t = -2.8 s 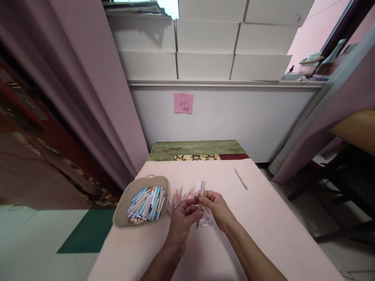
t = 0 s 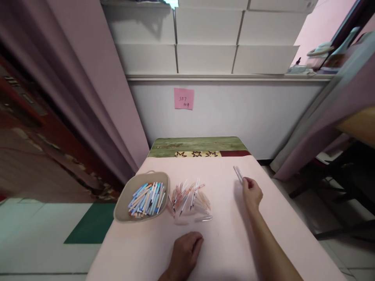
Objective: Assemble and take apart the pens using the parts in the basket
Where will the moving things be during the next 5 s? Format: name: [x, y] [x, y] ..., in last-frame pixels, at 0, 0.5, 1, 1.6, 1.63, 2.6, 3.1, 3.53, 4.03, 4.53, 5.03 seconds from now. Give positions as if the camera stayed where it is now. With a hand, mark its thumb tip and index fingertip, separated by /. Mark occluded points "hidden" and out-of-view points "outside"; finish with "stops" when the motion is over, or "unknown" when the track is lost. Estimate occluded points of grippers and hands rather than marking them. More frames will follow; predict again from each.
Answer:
purple pen upper barrel with clip: [203, 219] [203, 219] [203, 219] [203, 219] [203, 219] [213, 195] [213, 191] [215, 193] [215, 191] [215, 190] [210, 194]
left hand: [201, 241]/[204, 242] [190, 232]/[191, 231] [183, 212]/[184, 214] [181, 218]/[183, 217] [182, 218]/[183, 217] [179, 217]/[180, 212] [184, 206]/[185, 206] [183, 205]/[184, 204] [200, 211]/[203, 212] [203, 217]/[205, 218] [182, 206]/[183, 207]
right hand: [242, 179]/[242, 179] [213, 189]/[212, 188] [214, 189]/[212, 190] [209, 198]/[208, 200] [209, 199]/[208, 201] [214, 190]/[212, 195] [213, 191]/[212, 191] [218, 186]/[214, 189] [218, 185]/[214, 191] [215, 189]/[214, 192] [212, 194]/[212, 197]

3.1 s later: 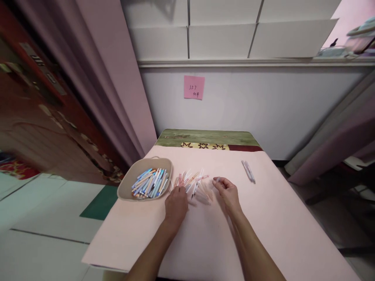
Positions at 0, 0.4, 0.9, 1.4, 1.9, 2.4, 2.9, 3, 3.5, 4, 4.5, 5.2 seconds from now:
purple pen upper barrel with clip: [216, 181] [217, 183] [218, 182] [218, 181] [213, 185] [211, 187] [208, 188] [206, 186] [207, 184] [205, 184] [201, 189] [202, 190]
white ink refill: hidden hidden hidden hidden hidden hidden hidden hidden [185, 178] [187, 172] [187, 168] [193, 172]
left hand: [184, 193]/[185, 193] [183, 192]/[185, 192] [200, 200]/[203, 202] [202, 206]/[204, 208] [182, 193]/[183, 194] [185, 192]/[186, 194] [184, 190]/[186, 191] [185, 190]/[186, 191] [189, 189]/[190, 189] [189, 180]/[190, 182] [191, 172]/[189, 173] [198, 176]/[197, 178]
right hand: [215, 181]/[215, 181] [221, 175]/[216, 179] [222, 175]/[217, 181] [218, 179]/[217, 183] [214, 184]/[214, 188] [206, 204]/[206, 201] [209, 193]/[210, 193] [209, 190]/[209, 188] [209, 185]/[205, 186] [207, 189]/[207, 190] [203, 194]/[202, 195] [203, 193]/[202, 193]

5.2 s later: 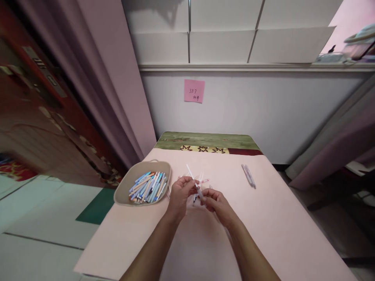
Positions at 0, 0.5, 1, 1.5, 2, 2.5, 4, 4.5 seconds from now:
purple pen upper barrel with clip: [201, 195] [211, 184] [213, 182] [211, 184] [210, 185] [215, 183] [224, 181] [207, 189]
white ink refill: [192, 176] [211, 180] [214, 175] [211, 177] [211, 178] [215, 176] [226, 172] [200, 184]
translucent purple pen lower barrel: hidden hidden hidden hidden hidden hidden [214, 191] [184, 173]
left hand: [197, 181]/[196, 183] [187, 186]/[187, 187] [189, 197]/[190, 197] [179, 196]/[179, 196] [194, 196]/[194, 198] [179, 195]/[181, 197] [217, 189]/[216, 190] [183, 172]/[182, 173]
right hand: [202, 199]/[201, 199] [211, 188]/[209, 185] [213, 186]/[211, 184] [212, 187]/[209, 185] [211, 187]/[207, 185] [216, 184]/[214, 182] [225, 179]/[223, 180] [208, 191]/[205, 190]

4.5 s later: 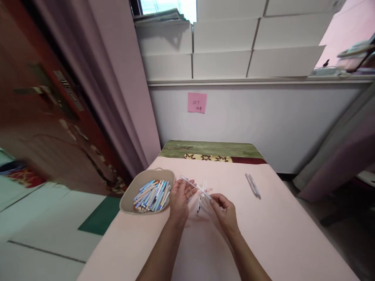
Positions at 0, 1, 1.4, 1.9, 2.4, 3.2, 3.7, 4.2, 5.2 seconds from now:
purple pen upper barrel with clip: [211, 198] [209, 199] [207, 197] [207, 197] [205, 197] [202, 198] [201, 201] [234, 186] [252, 183]
translucent purple pen lower barrel: [188, 181] [191, 186] [191, 187] [190, 187] [190, 187] [192, 187] [192, 187] [230, 172] hidden
left hand: [187, 180]/[186, 182] [195, 187]/[192, 186] [197, 189]/[195, 190] [195, 189]/[194, 189] [197, 189]/[195, 190] [198, 191]/[197, 191] [197, 191]/[196, 191] [204, 215]/[202, 210] [194, 237]/[197, 235]
right hand: [211, 200]/[209, 199] [209, 200]/[211, 198] [211, 197]/[209, 202] [207, 200]/[209, 200] [208, 199]/[207, 203] [205, 202]/[206, 205] [203, 205]/[204, 205] [236, 187]/[235, 190] [229, 188]/[228, 186]

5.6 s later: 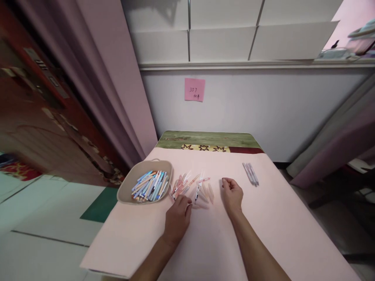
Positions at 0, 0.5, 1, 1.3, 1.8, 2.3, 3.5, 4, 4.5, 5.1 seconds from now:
left hand: [189, 205]/[192, 205] [184, 194]/[186, 195] [183, 190]/[182, 193] [185, 191]/[183, 193] [183, 195]/[181, 190] [175, 208]/[175, 205] [195, 194]/[190, 181] [192, 204]/[195, 188] [191, 203]/[195, 195] [187, 210]/[191, 198]
right hand: [224, 180]/[222, 182] [224, 178]/[221, 180] [224, 183]/[220, 183] [222, 192]/[218, 192] [224, 201]/[220, 200] [217, 209]/[213, 208] [205, 184]/[204, 176] [210, 185]/[210, 179] [215, 187]/[214, 188] [221, 185]/[222, 182]

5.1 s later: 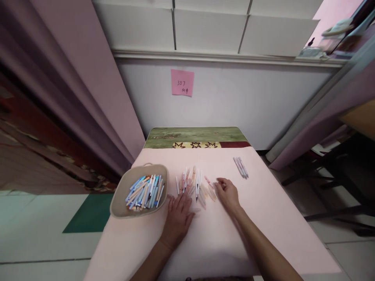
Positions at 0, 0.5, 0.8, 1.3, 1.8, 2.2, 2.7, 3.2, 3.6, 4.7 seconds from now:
white ink refill with dark tip: hidden hidden hidden hidden [195, 179] [210, 180] [229, 185] [231, 187] [232, 187] [210, 197]
translucent pinkish pen lower barrel: hidden hidden hidden hidden hidden hidden hidden hidden [212, 194] [189, 209]
left hand: [189, 213]/[192, 201] [186, 211]/[189, 205] [185, 211]/[188, 207] [186, 211]/[189, 209] [187, 214]/[187, 217] [187, 214]/[189, 214] [207, 198]/[206, 201] [209, 200]/[207, 206] [209, 201]/[211, 206] [187, 214]/[183, 210]
right hand: [218, 184]/[218, 180] [200, 182]/[200, 184] [196, 182]/[200, 176] [198, 183]/[199, 177] [198, 183]/[197, 179] [213, 174]/[212, 177] [233, 183]/[233, 179] [235, 183]/[233, 181] [235, 184]/[233, 181] [216, 193]/[216, 194]

